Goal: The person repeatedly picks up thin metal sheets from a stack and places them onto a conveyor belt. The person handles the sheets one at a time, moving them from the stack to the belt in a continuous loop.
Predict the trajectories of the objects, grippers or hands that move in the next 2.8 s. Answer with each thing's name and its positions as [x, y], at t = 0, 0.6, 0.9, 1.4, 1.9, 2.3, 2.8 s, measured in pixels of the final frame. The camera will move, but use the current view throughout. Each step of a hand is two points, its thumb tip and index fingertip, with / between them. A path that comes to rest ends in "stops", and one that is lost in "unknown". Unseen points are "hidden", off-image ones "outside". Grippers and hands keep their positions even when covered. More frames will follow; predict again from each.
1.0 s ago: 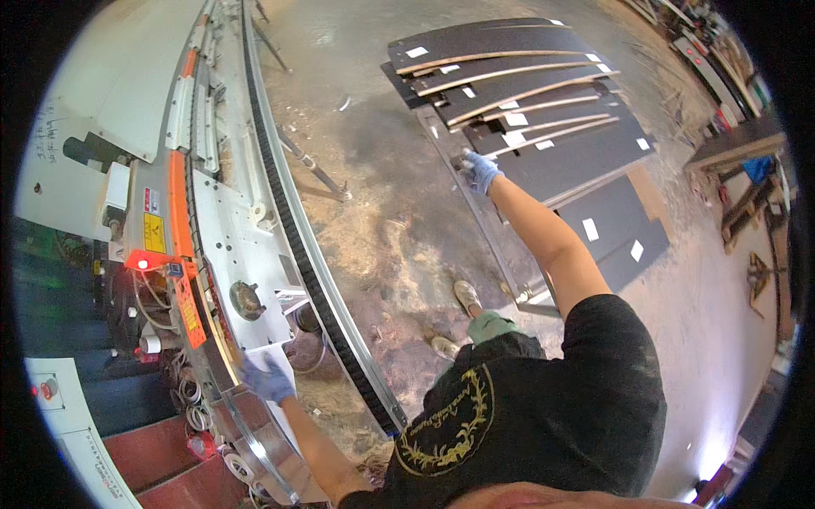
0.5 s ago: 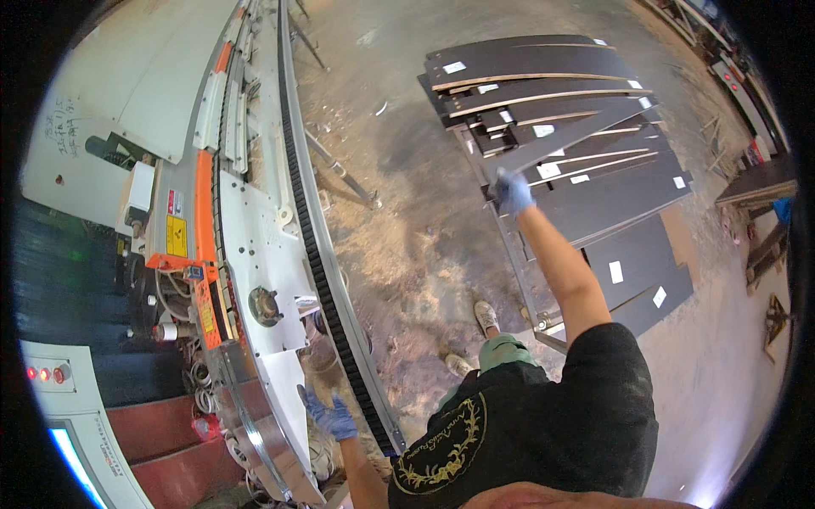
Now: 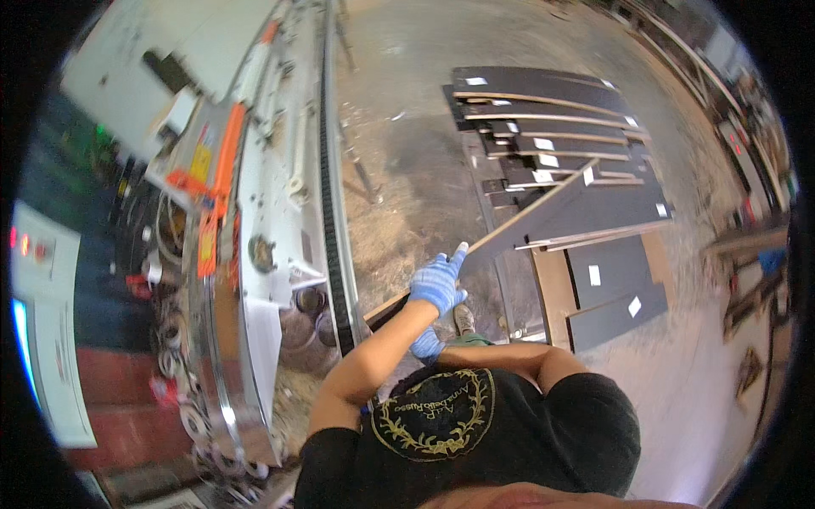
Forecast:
long narrow dark strip with white label: [490, 244] [321, 333] [251, 375] [231, 377] [225, 363] [223, 361] [219, 331]
left hand: [465, 290]/[457, 239] [329, 460]/[303, 450] [290, 477]/[280, 471] [250, 402]/[229, 391] [236, 373]/[220, 364] [235, 372]/[219, 363] [228, 350]/[215, 340]
right hand: [391, 332]/[390, 319] [426, 345]/[427, 343] [415, 346]/[417, 343] [426, 343]/[425, 339] [430, 342]/[431, 337] [424, 343]/[427, 339] [445, 329]/[444, 325]

